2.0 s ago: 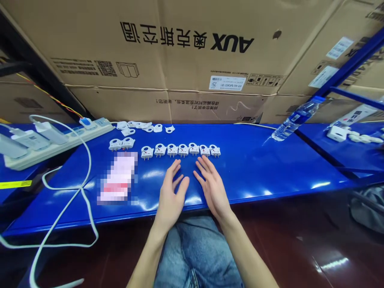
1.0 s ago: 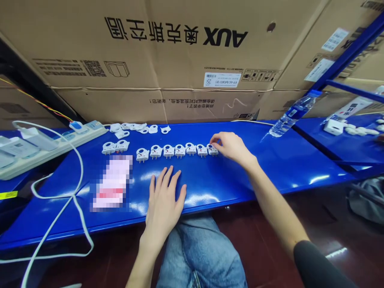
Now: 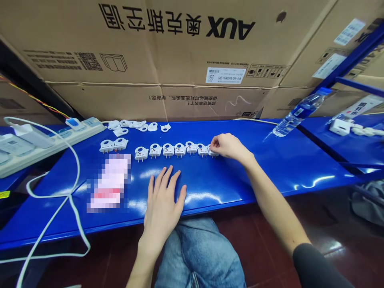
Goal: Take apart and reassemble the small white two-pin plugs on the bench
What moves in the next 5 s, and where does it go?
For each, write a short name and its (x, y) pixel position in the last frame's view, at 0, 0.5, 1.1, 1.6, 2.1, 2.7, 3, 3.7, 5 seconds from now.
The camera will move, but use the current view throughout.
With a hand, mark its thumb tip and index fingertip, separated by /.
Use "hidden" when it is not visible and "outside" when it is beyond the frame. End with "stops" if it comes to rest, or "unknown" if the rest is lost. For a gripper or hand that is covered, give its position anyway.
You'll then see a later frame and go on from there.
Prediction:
short red wire: (211, 146) (209, 145) (196, 163) (196, 163) (196, 163) (196, 163) (196, 163) hidden hidden
short red wire: (202, 149) (202, 149) (200, 146) (198, 145) (192, 165) (192, 165) (192, 165) hidden hidden
short red wire: (191, 147) (191, 147) (191, 147) (191, 147) (190, 144) (189, 145) (188, 144) (191, 173) (191, 173)
right hand: (215, 148)/(213, 150) (212, 144)/(211, 147) (202, 145)/(199, 144) (200, 144)/(198, 146) (193, 143)/(190, 143) (191, 146)/(188, 147) (190, 143)/(188, 144) (178, 145)/(177, 146) (170, 145)/(167, 145)

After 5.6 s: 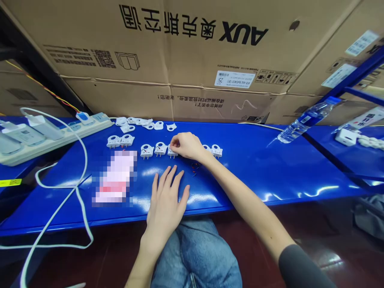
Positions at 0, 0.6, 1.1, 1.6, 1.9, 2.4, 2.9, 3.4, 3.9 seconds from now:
short red wire: (171, 146) (186, 160) hidden hidden hidden hidden hidden hidden hidden
short red wire: (146, 150) (146, 150) (146, 150) (146, 150) (146, 150) (146, 150) (143, 149) (142, 149) (175, 150)
right hand: (174, 146)/(171, 147) (187, 159)/(189, 160) (161, 143)/(158, 144) (162, 145)/(159, 147) (170, 148)/(168, 151) (165, 140)/(163, 143) (145, 146)/(143, 148) (146, 146)/(144, 147) (178, 147)/(175, 149)

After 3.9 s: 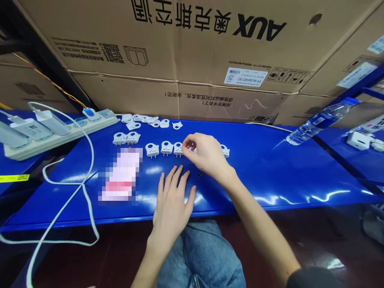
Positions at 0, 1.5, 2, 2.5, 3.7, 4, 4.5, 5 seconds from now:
left hand: (193, 186)/(190, 172) (192, 186)/(189, 171) (189, 185)/(186, 168) (191, 185)/(187, 169) (180, 179)/(168, 159) (156, 173)/(167, 154) (195, 185)/(186, 162) (189, 186)/(179, 169)
right hand: (186, 146)/(183, 149) (197, 175)/(191, 174) (194, 173)/(190, 163) (198, 181)/(196, 164) (242, 171)/(222, 157) (244, 170)/(222, 157) (214, 174)/(205, 161) (201, 183)/(196, 168)

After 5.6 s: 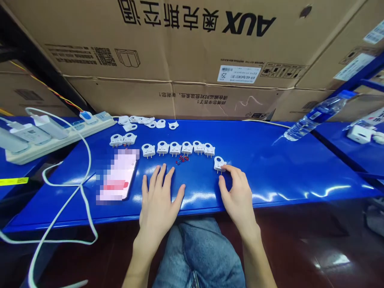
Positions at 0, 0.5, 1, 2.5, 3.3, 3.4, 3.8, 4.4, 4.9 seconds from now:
small white two-pin plug: (220, 164) (184, 176) stops
right hand: (223, 176)/(221, 167) (196, 176)/(188, 170) (193, 162)/(188, 161) (195, 160)/(191, 160) (194, 161)/(189, 161) (195, 161)/(189, 162) (195, 163)/(193, 164) (189, 166)/(185, 169) (190, 166)/(185, 168)

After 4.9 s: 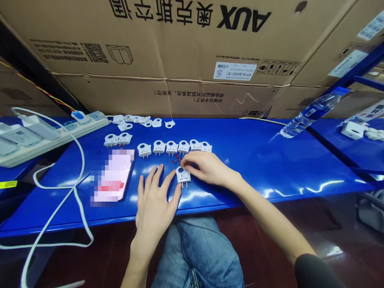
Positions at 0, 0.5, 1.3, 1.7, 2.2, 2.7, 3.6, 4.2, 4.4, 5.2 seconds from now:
small white two-pin plug: (183, 175) (183, 175) (183, 175) (183, 175) (183, 175) (183, 175) (183, 175) (203, 173) (215, 164) (218, 151)
small white two-pin plug: (206, 147) (206, 147) (206, 147) (206, 147) (206, 147) (206, 147) (206, 147) (206, 147) (206, 147) (204, 164)
right hand: (187, 165)/(181, 168) (187, 162)/(182, 165) (186, 161)/(181, 163) (184, 168)/(180, 171) (182, 171)/(179, 173) (181, 171)/(180, 172) (184, 181)/(184, 178) (207, 179)/(205, 178) (219, 168)/(218, 167) (207, 171)/(205, 167)

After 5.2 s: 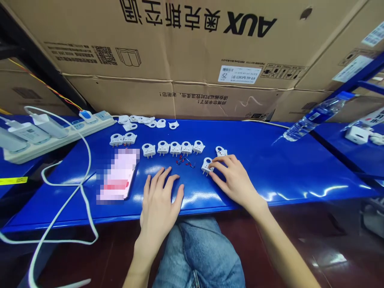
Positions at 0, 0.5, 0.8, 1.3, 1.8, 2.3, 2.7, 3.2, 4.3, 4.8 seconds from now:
small white two-pin plug: (208, 165) (192, 180) stops
right hand: (211, 172)/(208, 168) (199, 168)/(195, 164) (194, 167)/(192, 166) (193, 168)/(194, 171) (190, 166)/(191, 169) (190, 168)/(190, 170) (193, 166)/(192, 167) (190, 163)/(184, 160) (189, 167)/(185, 169) (188, 177)/(186, 178)

